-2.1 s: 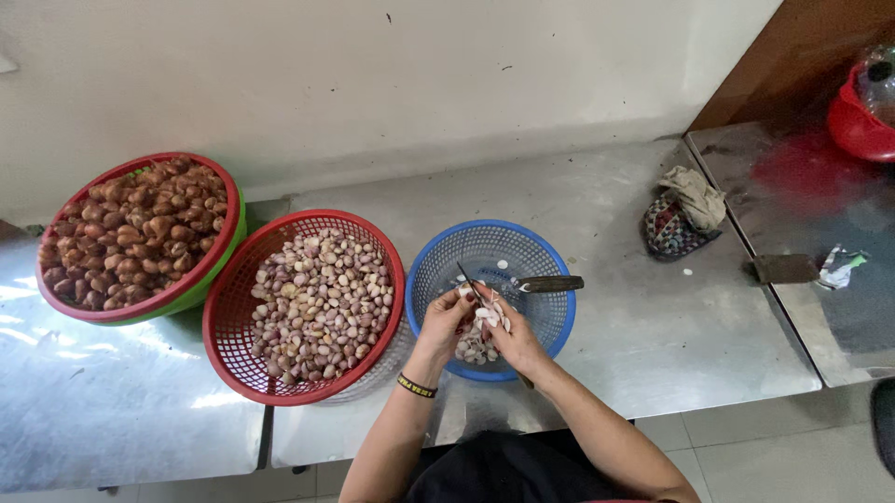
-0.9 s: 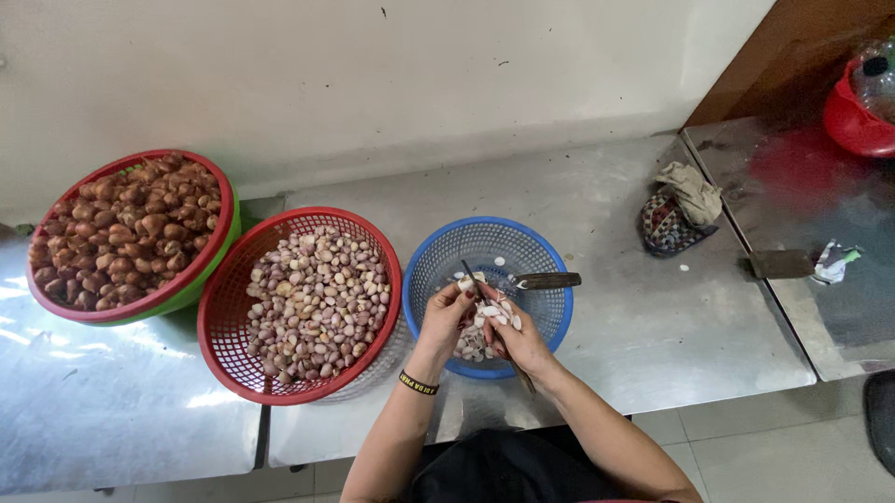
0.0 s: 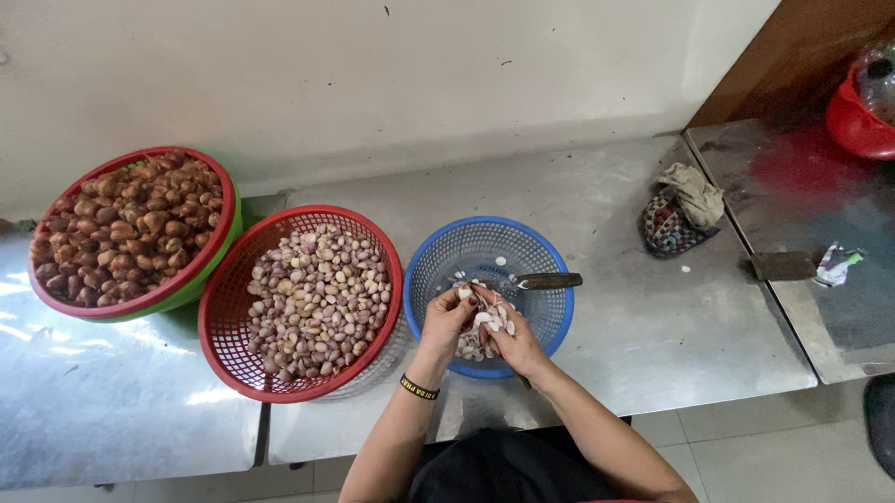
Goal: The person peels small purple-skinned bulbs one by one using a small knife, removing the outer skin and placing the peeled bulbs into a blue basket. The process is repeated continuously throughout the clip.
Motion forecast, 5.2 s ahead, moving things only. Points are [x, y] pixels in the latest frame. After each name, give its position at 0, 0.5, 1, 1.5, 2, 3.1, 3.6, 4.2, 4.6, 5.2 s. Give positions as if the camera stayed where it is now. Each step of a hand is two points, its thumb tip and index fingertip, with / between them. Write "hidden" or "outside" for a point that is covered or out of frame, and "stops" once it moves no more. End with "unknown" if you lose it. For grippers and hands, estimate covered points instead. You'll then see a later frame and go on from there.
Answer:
small dark-bladed knife: [488, 309] [493, 322] [497, 324] [496, 324] [501, 322] [503, 318] [509, 314] [502, 318] [503, 313] [476, 305]
small handful of peeled shallots: hidden hidden hidden hidden hidden hidden hidden hidden [341, 302] [449, 282]
left hand: [476, 290]/[480, 288] [468, 282]/[473, 288] [469, 285]/[470, 292] [482, 298]/[488, 294] [476, 288]/[476, 294] [496, 302]/[500, 293] [416, 283]/[413, 276] [369, 309]/[358, 290] [366, 312]/[360, 294] [449, 285]/[462, 282]
right hand: [485, 323]/[478, 288] [492, 322]/[482, 293] [504, 322]/[495, 334] [493, 314]/[489, 336] [507, 312]/[486, 311] [504, 310]/[489, 292] [506, 306]/[497, 286] [503, 311]/[493, 291] [505, 306]/[493, 286] [480, 319]/[472, 291]

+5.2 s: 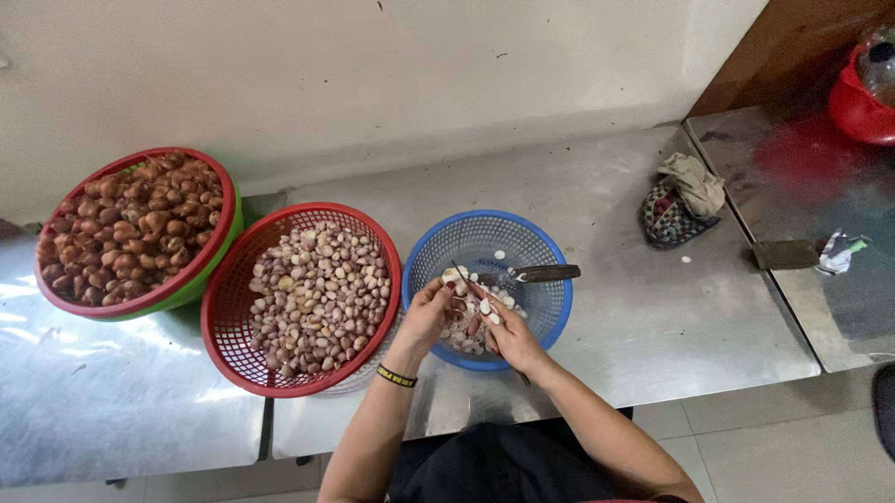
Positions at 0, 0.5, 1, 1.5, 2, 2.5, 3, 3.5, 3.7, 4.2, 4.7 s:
small handful of peeled shallots: [452, 278] [459, 285] [464, 278] [466, 282] [469, 287] [469, 288] [468, 284] [467, 278] [469, 285] stops
left hand: [452, 281]/[465, 278] [463, 286]/[471, 287] [465, 283]/[474, 280] [471, 284]/[479, 279] [478, 289]/[487, 283] [478, 289]/[486, 289] [482, 286]/[488, 278] [475, 281]/[481, 278] [481, 287]/[486, 283] stops

